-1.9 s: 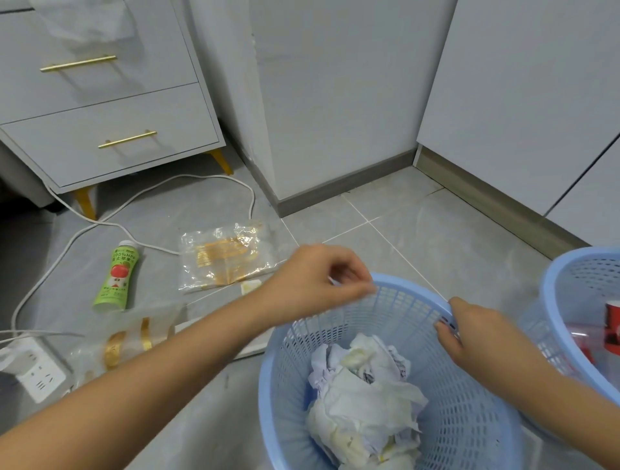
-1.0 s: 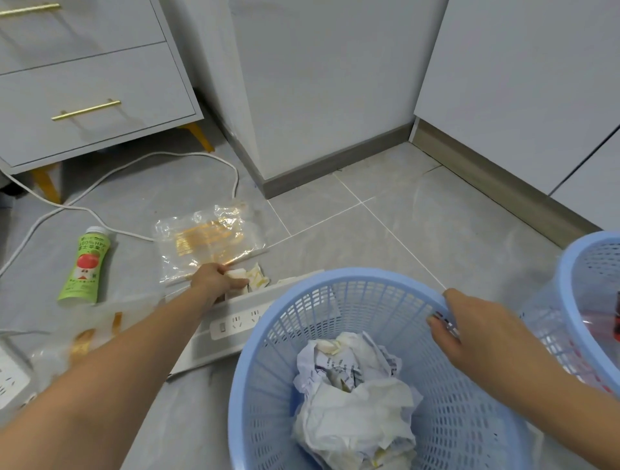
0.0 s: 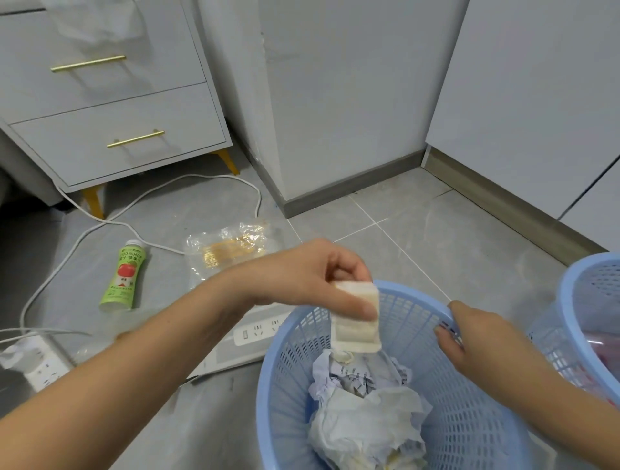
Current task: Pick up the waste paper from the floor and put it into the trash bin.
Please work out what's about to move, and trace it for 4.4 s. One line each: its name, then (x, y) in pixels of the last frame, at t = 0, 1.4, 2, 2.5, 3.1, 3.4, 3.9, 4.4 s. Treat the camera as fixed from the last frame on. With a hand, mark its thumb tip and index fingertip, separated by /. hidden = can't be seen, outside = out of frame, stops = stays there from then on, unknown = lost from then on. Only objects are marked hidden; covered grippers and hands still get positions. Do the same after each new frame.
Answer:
small white paper packet: (355, 317) (334, 382) stops
yellow-stained paper packet: hidden (274, 287) (318, 249) (375, 418) stops
white paper packet with yellow stripes: hidden (305, 295) (305, 295) (305, 295) (304, 294) (303, 294) (311, 270) (370, 309)
left hand: (368, 313)/(369, 302) (285, 295)/(272, 286) (330, 261)/(329, 250) (306, 254)/(300, 263) (301, 296)/(298, 291) (301, 298)/(302, 297) (312, 267)/(310, 267) (359, 309)/(362, 294)

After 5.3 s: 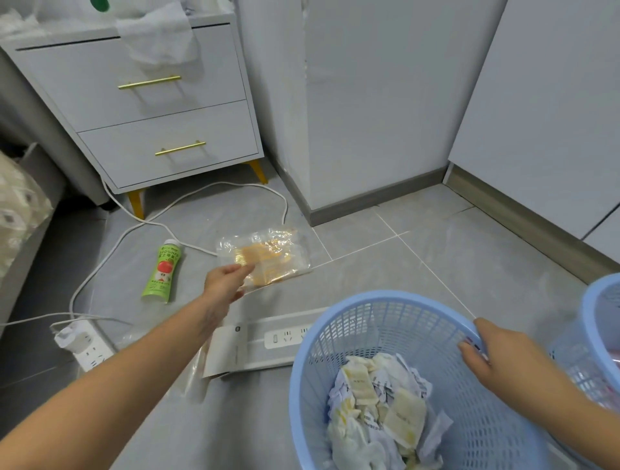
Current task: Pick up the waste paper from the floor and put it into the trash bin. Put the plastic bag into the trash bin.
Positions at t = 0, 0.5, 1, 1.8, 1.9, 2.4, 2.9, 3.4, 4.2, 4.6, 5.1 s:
blue plastic waste basket: (415, 392) (403, 370) (399, 366) (401, 373) (405, 380) (416, 402) (418, 440) stops
clear plastic bag with orange print: (263, 257) (263, 256) (260, 259) (275, 242) (280, 236) (416, 192) (453, 211) (440, 373) (457, 402) (433, 398) (421, 411)
left hand: (254, 264)/(246, 269) (253, 277)/(231, 288) (244, 275)/(210, 280) (259, 272)/(252, 277) (259, 264)/(253, 270) (327, 238)/(317, 240) (315, 220)/(331, 213) (361, 250)/(365, 228) (355, 324)/(377, 325) (336, 336)/(372, 333) (349, 323)/(368, 321)
right hand: (459, 338)/(479, 350) (455, 340)/(480, 353) (453, 340)/(476, 352) (449, 335)/(473, 350) (448, 335)/(471, 351) (457, 323)/(464, 336) outside/(491, 241) (550, 310)/(434, 324) (475, 357)/(452, 338) (489, 312)/(436, 341) (417, 398)/(402, 380)

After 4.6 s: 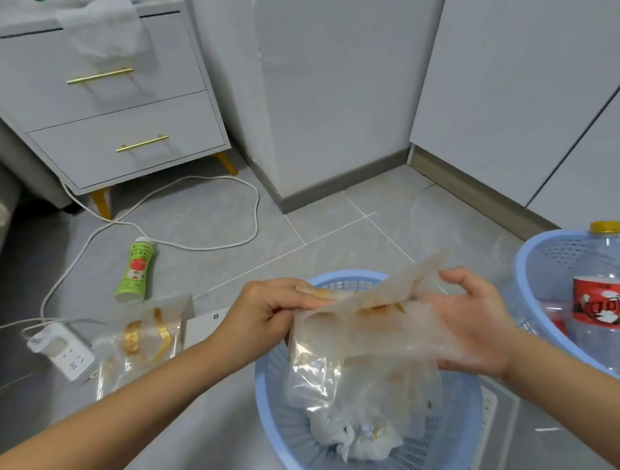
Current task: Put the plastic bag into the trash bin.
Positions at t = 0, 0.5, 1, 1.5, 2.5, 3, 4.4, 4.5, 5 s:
blue plastic waste basket: (368, 392) (368, 392) (368, 392) (368, 392) (358, 326) (351, 329) stops
clear plastic bag with orange print: (368, 339) (355, 345) (350, 389) (328, 325) stops
clear plastic bag with gold bands: (142, 339) (142, 339) (142, 339) (152, 338) (154, 290) (313, 256) (336, 323) (331, 330) (335, 347)
left hand: (301, 307)/(331, 300) (309, 292)/(329, 291) (239, 271)/(246, 275) (156, 321)/(158, 328) (128, 292)/(141, 292) (274, 245)/(284, 250) (270, 277)/(263, 272) (278, 287)/(271, 277) (259, 273)/(267, 277)
right hand: (429, 271)/(387, 301) (369, 349)/(361, 339) (353, 385)/(365, 373) (351, 313)/(346, 300) (382, 257)/(404, 270) (390, 240)/(387, 234) (341, 319)/(347, 298) (345, 319)/(341, 296) (335, 341)/(333, 341)

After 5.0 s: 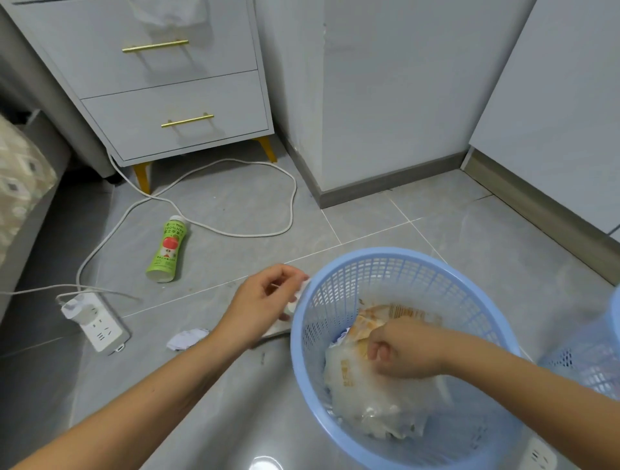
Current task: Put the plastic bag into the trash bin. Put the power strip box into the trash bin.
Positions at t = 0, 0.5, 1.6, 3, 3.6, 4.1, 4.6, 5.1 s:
blue plastic waste basket: (407, 360) (407, 360) (394, 357) (419, 370) (394, 335) (403, 339) (403, 339) (395, 341)
clear plastic bag with gold bands: (380, 373) (398, 366) stops
crumpled white paper scrap: (187, 339) (196, 337) (331, 299) (386, 319) (386, 319) hidden hidden hidden
power strip box: (283, 320) (283, 320) (283, 320) (283, 276) (381, 133) (353, 218) (430, 210) (368, 249)
left hand: (299, 274)/(308, 280) (212, 314)/(197, 310) (343, 315)/(345, 290) (280, 292)/(266, 293) (304, 236)/(274, 147) (296, 193)/(379, 168) (348, 260)/(321, 221) (322, 268)/(331, 255)
right hand: (374, 361)/(370, 360) (412, 267)/(414, 237) (419, 269)/(427, 282) (452, 287)/(471, 303) (450, 267)/(457, 285) (425, 243)/(428, 194) (435, 196)/(475, 179) (372, 258)/(394, 239)

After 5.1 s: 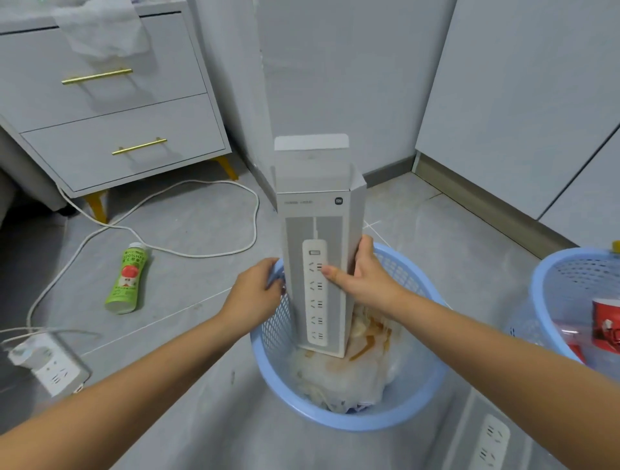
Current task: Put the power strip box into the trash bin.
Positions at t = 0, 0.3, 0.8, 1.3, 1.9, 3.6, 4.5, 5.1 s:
blue plastic waste basket: (351, 341) (346, 328) (360, 307) (364, 306) (343, 309) (397, 319) (374, 304) (338, 282)
power strip box: (320, 257) (322, 250) (341, 218) stops
power strip box: (489, 438) (489, 438) (489, 438) outside (396, 453) (346, 193) stops
green juice bottle: (127, 278) (127, 278) (127, 278) (127, 278) (127, 278) (127, 278) (141, 259) (201, 181)
left hand: (277, 279)/(286, 266) (276, 272)/(286, 262) (303, 253)/(304, 248) (319, 255)/(320, 247) (308, 256)/(307, 250) unknown
right hand: (322, 264)/(342, 244) (324, 259)/(338, 249) (403, 248)/(408, 258) outside/(423, 452) outside/(442, 434) unknown

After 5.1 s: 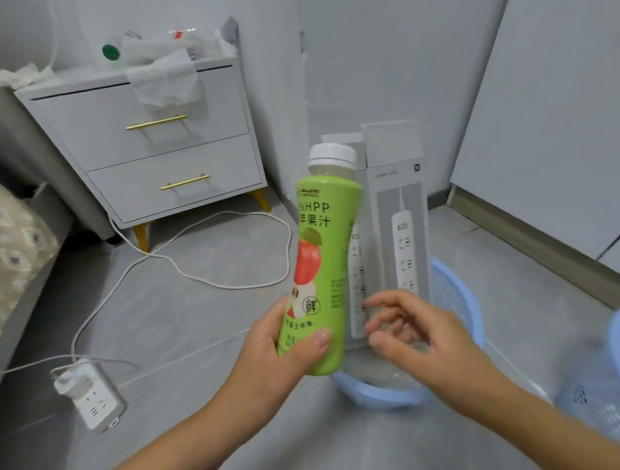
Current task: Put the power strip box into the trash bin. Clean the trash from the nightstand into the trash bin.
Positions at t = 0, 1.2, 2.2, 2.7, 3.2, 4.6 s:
blue plastic waste basket: (407, 339) (370, 325) (365, 286) (365, 286) hidden hidden
green juice bottle: (320, 262) outside outside hidden hidden hidden
crumpled white tissue: (25, 76) (25, 76) (25, 76) (25, 76) (25, 76) (66, 27)
thin white wipe: (155, 50) (155, 50) (155, 50) (155, 50) (155, 50) (121, 7)
left hand: (342, 346)/(333, 307) (425, 396)/(411, 397) (327, 249)/(310, 249) outside outside (56, 18)/(61, 31)
right hand: (374, 357)/(362, 306) outside (378, 221)/(374, 221) outside outside outside

